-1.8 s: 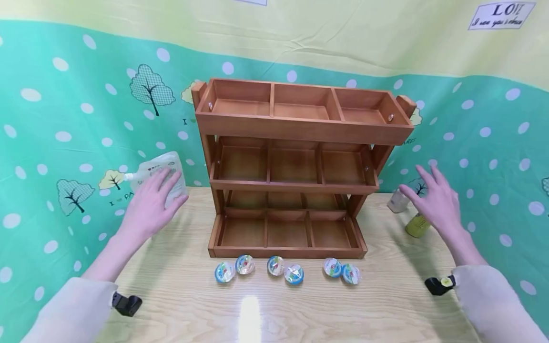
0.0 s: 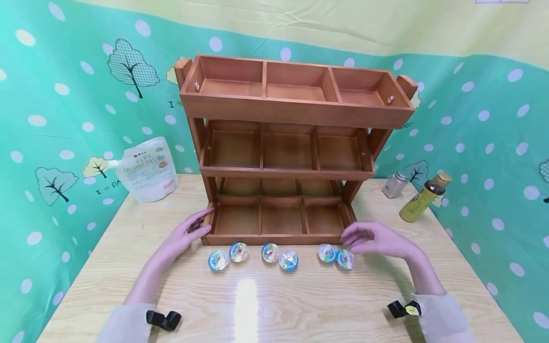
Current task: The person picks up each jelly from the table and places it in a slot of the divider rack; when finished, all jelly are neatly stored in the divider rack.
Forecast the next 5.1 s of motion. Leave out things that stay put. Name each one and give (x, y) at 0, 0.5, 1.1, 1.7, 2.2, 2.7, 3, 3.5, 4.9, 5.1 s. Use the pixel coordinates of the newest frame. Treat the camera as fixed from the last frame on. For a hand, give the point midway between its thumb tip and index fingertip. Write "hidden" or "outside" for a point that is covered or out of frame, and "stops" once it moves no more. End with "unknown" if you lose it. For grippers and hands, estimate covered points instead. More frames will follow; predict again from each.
small jelly cup with blue lid: (345, 259) (345, 259) (346, 258) (349, 256) (347, 238) (305, 212) (275, 207) (235, 207) (224, 222) (224, 222)
right hand: (345, 246) (343, 260) (341, 265) (345, 262) (342, 240) (299, 214) (268, 209) (228, 209) (231, 208) (246, 206)

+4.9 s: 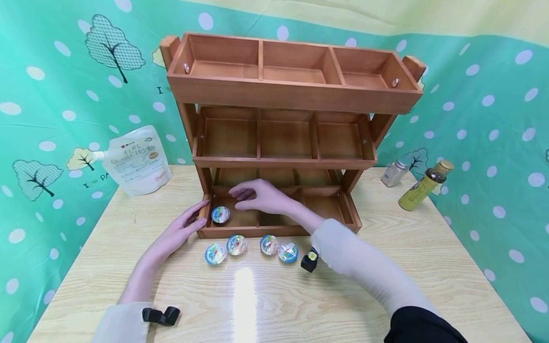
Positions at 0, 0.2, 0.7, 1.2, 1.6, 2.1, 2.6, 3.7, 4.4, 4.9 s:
small jelly cup with blue lid: (326, 245) (326, 245) (326, 245) (326, 245) (326, 245) (326, 244) (326, 244) (264, 197) (241, 196) (240, 202)
right hand: (228, 201) (243, 199) (285, 213) (316, 233) (329, 237) (324, 247) (321, 248) (256, 198) (233, 198) (232, 204)

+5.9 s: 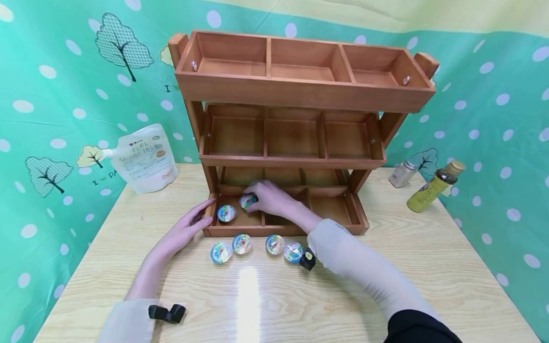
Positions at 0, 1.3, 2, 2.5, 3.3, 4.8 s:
small jelly cup with blue lid: (293, 252) (293, 252) (293, 252) (294, 252) (295, 252) (278, 195)
right hand: (240, 203) (279, 230) (289, 251) (287, 257) (290, 257) (272, 197)

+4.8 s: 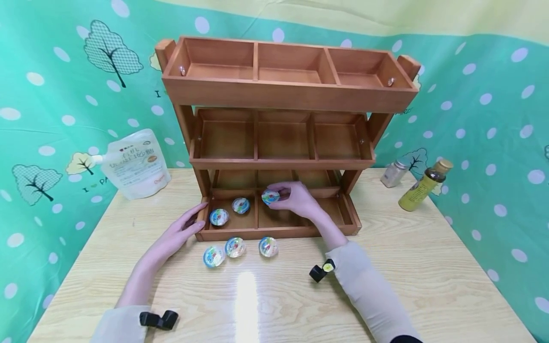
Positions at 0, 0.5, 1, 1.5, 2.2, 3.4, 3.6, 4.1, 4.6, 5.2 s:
small jelly cup with blue lid: (268, 247) (268, 247) (268, 247) (268, 247) (268, 247) (268, 248) (268, 249) (268, 251) (271, 246) (281, 215)
right hand: (265, 199) (261, 203) (261, 204) (261, 204) (273, 210) (264, 250) (262, 252) (262, 255) (265, 249) (277, 217)

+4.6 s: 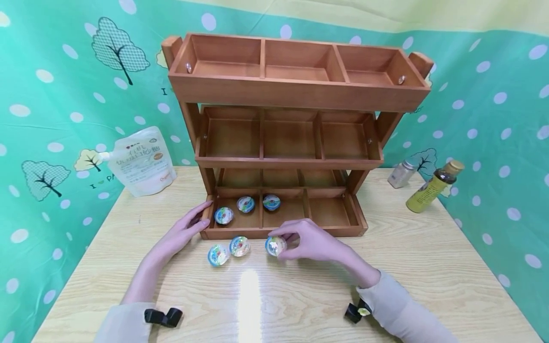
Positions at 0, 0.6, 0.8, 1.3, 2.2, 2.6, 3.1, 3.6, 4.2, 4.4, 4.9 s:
small jelly cup with blue lid: (275, 246) (286, 215) stops
right hand: (269, 249) (282, 217) (283, 212) (283, 213) (281, 216) (284, 215) (281, 206) (257, 210) (239, 241) (238, 243) (233, 251)

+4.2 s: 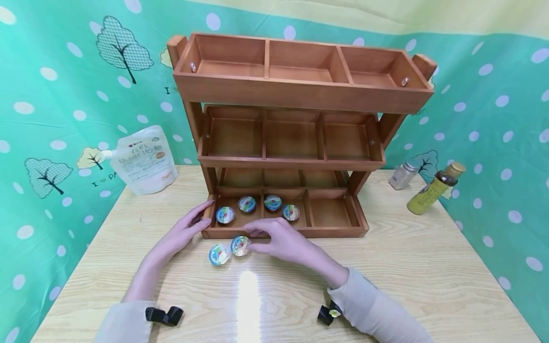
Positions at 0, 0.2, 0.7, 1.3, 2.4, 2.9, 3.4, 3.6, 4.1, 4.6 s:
small jelly cup with blue lid: (241, 246) (241, 246) (241, 248) (241, 249) (275, 225) (304, 200) (317, 194) (319, 196) (319, 202) (319, 201)
right hand: (240, 240) (240, 243) (234, 250) (234, 253) (267, 230) (297, 203) (311, 196) (313, 197) (314, 202) (314, 202)

